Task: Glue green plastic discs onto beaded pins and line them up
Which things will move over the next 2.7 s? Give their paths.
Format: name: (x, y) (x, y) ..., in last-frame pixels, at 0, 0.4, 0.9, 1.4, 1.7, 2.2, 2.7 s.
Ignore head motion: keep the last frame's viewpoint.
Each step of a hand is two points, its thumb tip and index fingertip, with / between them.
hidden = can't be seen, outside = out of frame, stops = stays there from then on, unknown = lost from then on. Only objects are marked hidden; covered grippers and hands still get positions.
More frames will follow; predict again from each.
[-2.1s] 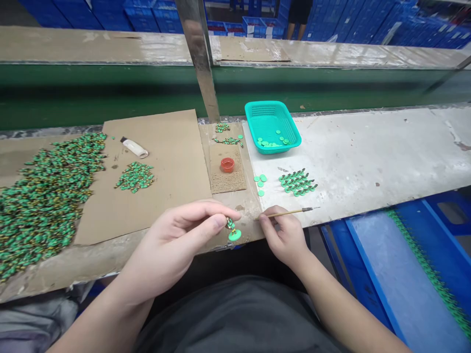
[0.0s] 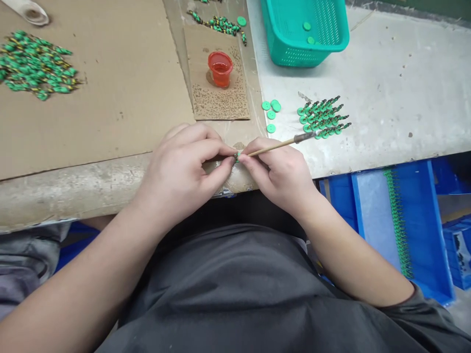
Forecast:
beaded pin with green disc base: (238, 156) (237, 156) (236, 156) (249, 149) (265, 138) (320, 130) hidden
thin wooden glue applicator with needle tip: (280, 145) (267, 138) (330, 152) (331, 171) (331, 177) (363, 186) (285, 132)
left hand: (235, 156)/(235, 158) (234, 157)/(235, 159) (234, 159)/(234, 153) (254, 128)/(226, 141) (268, 125)/(255, 135) (324, 122)/(315, 128) (352, 152)/(297, 170)
right hand: (238, 157)/(237, 165) (234, 154)/(236, 167) (279, 157)/(275, 169) (289, 172)/(284, 183) (301, 174)/(294, 185) (340, 179)/(328, 189) (281, 178)/(287, 189)

